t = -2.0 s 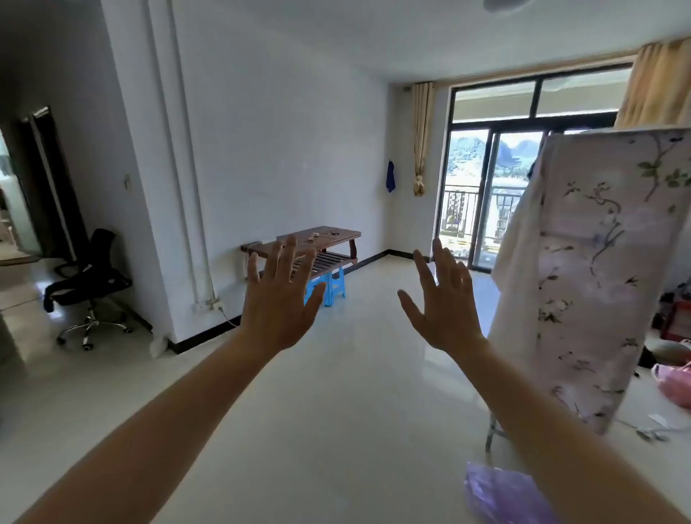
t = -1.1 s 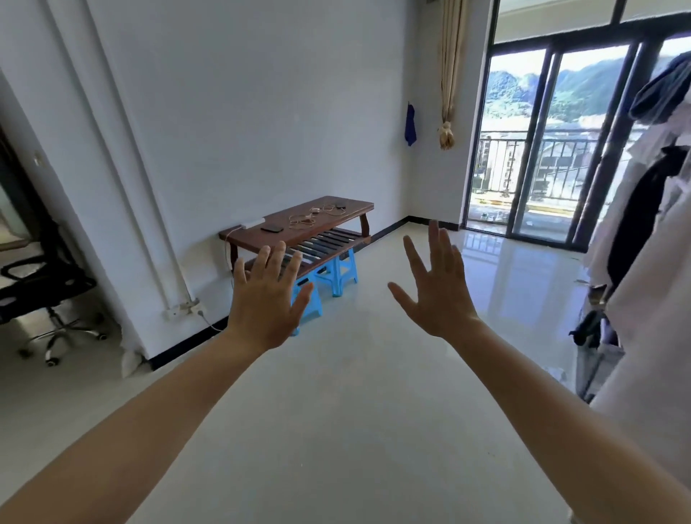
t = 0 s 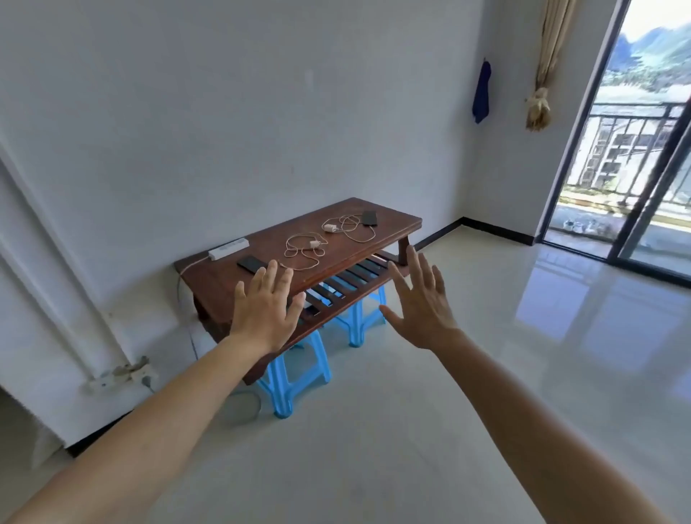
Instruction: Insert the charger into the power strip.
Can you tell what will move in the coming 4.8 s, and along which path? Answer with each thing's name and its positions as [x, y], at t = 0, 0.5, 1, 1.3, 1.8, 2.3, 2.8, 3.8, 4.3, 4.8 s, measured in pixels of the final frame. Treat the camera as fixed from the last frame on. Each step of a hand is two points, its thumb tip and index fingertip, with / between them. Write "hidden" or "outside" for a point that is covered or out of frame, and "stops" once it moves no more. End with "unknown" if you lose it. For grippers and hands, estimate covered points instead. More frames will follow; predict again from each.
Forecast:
small white charger: [314, 244] [314, 244] [314, 244] [314, 244] [306, 243] [267, 228] [238, 238] [229, 238] stops
white charging cable: [302, 251] [302, 251] [302, 251] [302, 251] [302, 251] [294, 239] [287, 238] [278, 232] stops
left hand: [300, 293]/[286, 270] [291, 243]/[281, 235] [293, 233]/[286, 230] [294, 248]/[286, 246] [293, 257]/[288, 260] [246, 247]/[238, 245] [231, 254]/[219, 250] [228, 260]/[217, 253] stops
right hand: [381, 305]/[395, 261] [340, 246]/[344, 223] [325, 228]/[326, 215] [318, 232]/[316, 226] [309, 245]/[303, 240] [266, 231]/[267, 227] [239, 238]/[237, 237] [228, 238]/[219, 239] stops

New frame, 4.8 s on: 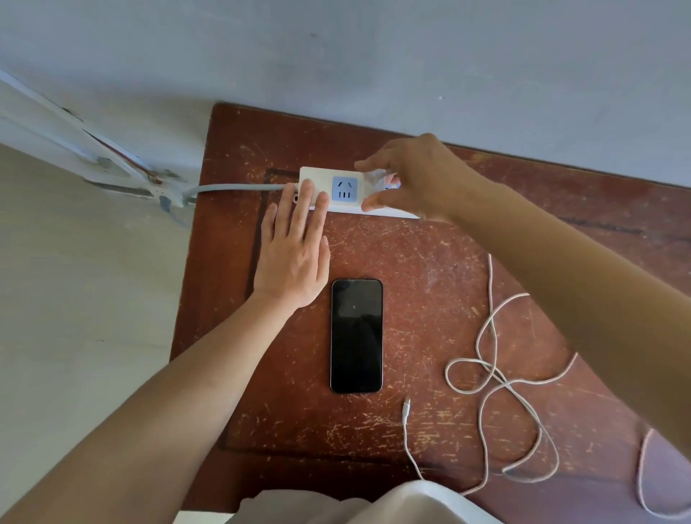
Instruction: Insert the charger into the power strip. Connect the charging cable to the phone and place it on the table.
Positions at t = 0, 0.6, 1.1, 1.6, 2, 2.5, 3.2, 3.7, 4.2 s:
black phone: [356, 335] [356, 335] [356, 335] [361, 327] [355, 328] [390, 365] [373, 342] [381, 363] [418, 417]
white charging cable: [497, 373] [509, 389] [513, 399] [512, 393] [529, 411] [573, 470] [580, 471] outside outside
left hand: [325, 236]/[320, 193] [324, 238]/[318, 194] [318, 383]/[299, 350] [403, 359]/[331, 319] [393, 355]/[326, 313] [433, 386]/[402, 359] [304, 359]/[395, 317] [359, 390]/[417, 329] [426, 473]/[487, 384]
right hand: [366, 206]/[360, 167] [362, 208]/[357, 164] [424, 351]/[451, 301] [438, 434]/[438, 415] [477, 436]/[469, 427] [485, 437]/[456, 432] [568, 439]/[506, 416] outside outside

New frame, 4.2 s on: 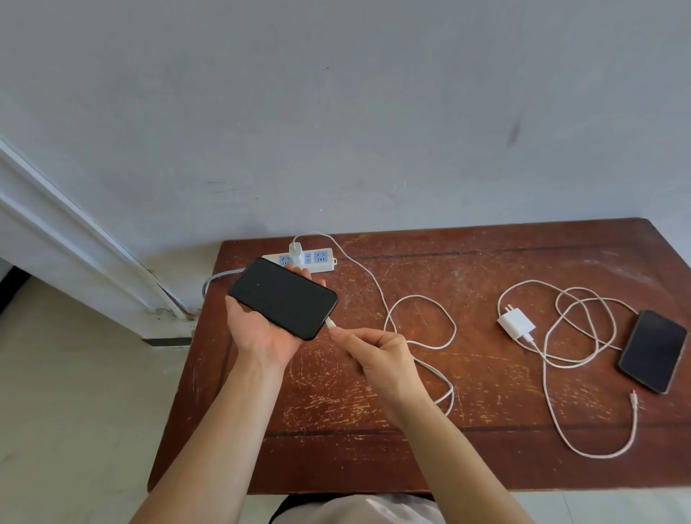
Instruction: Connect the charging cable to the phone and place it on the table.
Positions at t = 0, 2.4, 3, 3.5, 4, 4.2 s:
black phone: [283, 298] [310, 270] [313, 267] [317, 267] [310, 304] [306, 323]
white charging cable: [408, 342] [412, 356] stops
left hand: [256, 272]/[292, 261] [296, 228]/[334, 245] [281, 242]/[312, 235] [292, 260]/[304, 253] [288, 301]/[301, 293] [286, 324]/[295, 314]
right hand: [332, 327]/[329, 346] [368, 294]/[350, 313] [361, 298]/[344, 301] [353, 303]/[340, 302] [333, 339]/[333, 320] [326, 357]/[329, 342]

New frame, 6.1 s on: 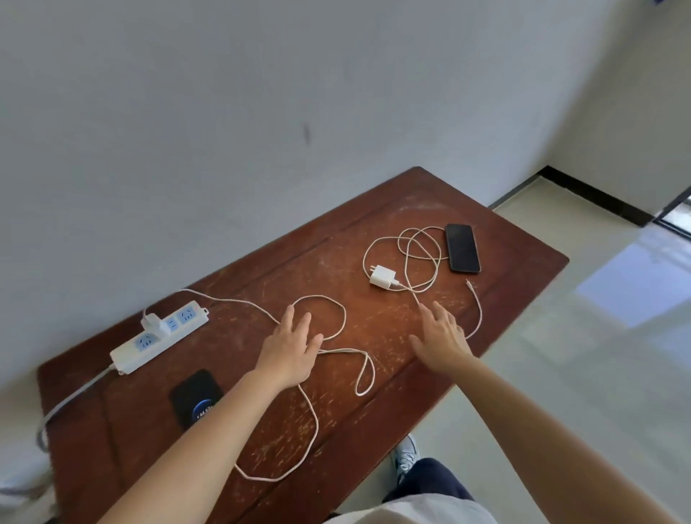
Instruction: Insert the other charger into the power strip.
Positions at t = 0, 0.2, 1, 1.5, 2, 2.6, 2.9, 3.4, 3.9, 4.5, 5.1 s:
large white charger: [382, 277] [382, 277] [383, 284] [339, 280] [287, 295] [224, 310] [200, 309] [187, 312] stops
white charging cable: [412, 261] [412, 261] [412, 261] [417, 249] [407, 275] [396, 276] [391, 276] [388, 275] [393, 276] [401, 277] [410, 279]
left hand: [320, 333]/[306, 311] [354, 326]/[339, 302] [376, 291]/[384, 267] [352, 289]/[333, 257] [251, 338]/[228, 312] [190, 371]/[158, 342] [165, 369]/[153, 348] [174, 379]/[164, 359] [175, 365]/[164, 360] [172, 368]/[163, 361] [174, 371]/[165, 362]
right hand: [411, 334]/[423, 303] [431, 325]/[439, 300] [426, 308]/[426, 293] [376, 259]/[363, 278] [298, 289]/[296, 290] [227, 299]/[227, 294] [197, 299]/[199, 293] [180, 317]/[181, 305] [173, 317]/[171, 301] [178, 322]/[176, 303] [181, 320]/[187, 306]

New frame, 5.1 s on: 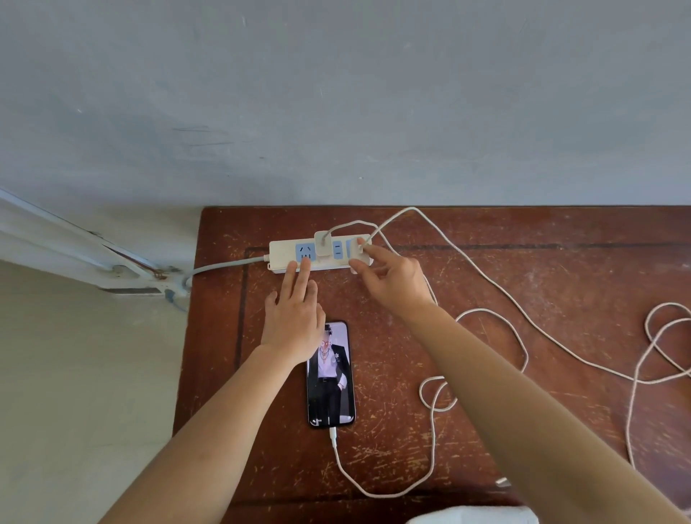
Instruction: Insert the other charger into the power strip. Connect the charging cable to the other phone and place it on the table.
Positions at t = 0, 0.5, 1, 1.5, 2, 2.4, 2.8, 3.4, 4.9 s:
black phone with pale rim: outside outside outside outside outside outside outside outside [681, 336]
white charging cable: [635, 378] [639, 369] [639, 369] [639, 369] [638, 348] [636, 340] [681, 382] outside outside
left hand: [318, 304]/[310, 282] [326, 296]/[316, 264] [545, 370]/[540, 322] [675, 415]/[671, 371] outside outside outside outside [674, 286]/outside
right hand: [356, 263]/[366, 245] [375, 270]/[392, 232] [650, 439]/[679, 416] outside outside outside outside outside outside

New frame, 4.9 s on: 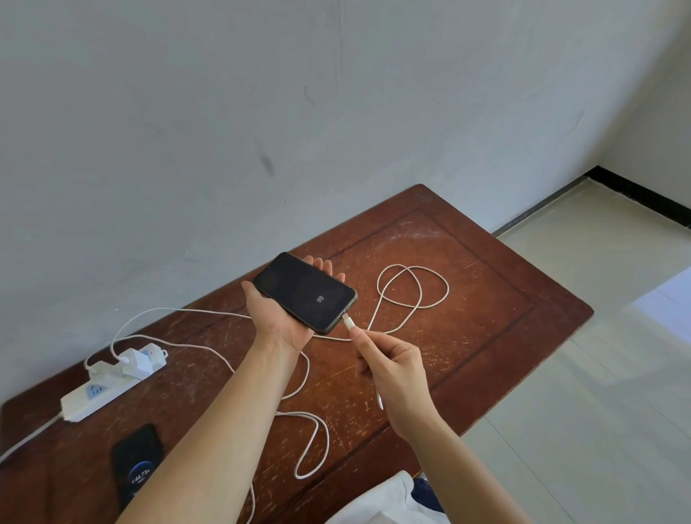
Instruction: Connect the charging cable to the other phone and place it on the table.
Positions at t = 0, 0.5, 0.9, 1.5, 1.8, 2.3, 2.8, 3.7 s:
black phone with pale rim: [306, 293] [307, 289] [309, 291] [313, 287] [317, 288] [320, 289] [336, 291] [423, 309]
white charging cable: [376, 319] [377, 317] [376, 317] [385, 297] stops
left hand: [254, 273]/[310, 260] [251, 266]/[315, 254] [257, 262]/[319, 258] [263, 249]/[330, 253] [262, 246]/[333, 253] [270, 249]/[335, 256] [295, 246]/[343, 254] [375, 326]/[363, 322]
right hand: [354, 329]/[343, 336] [352, 324]/[346, 343] [352, 326]/[347, 344] [372, 310]/[364, 307] [368, 315]/[363, 306] [361, 323]/[365, 310] [330, 345]/[369, 291] [420, 332]/[446, 318]

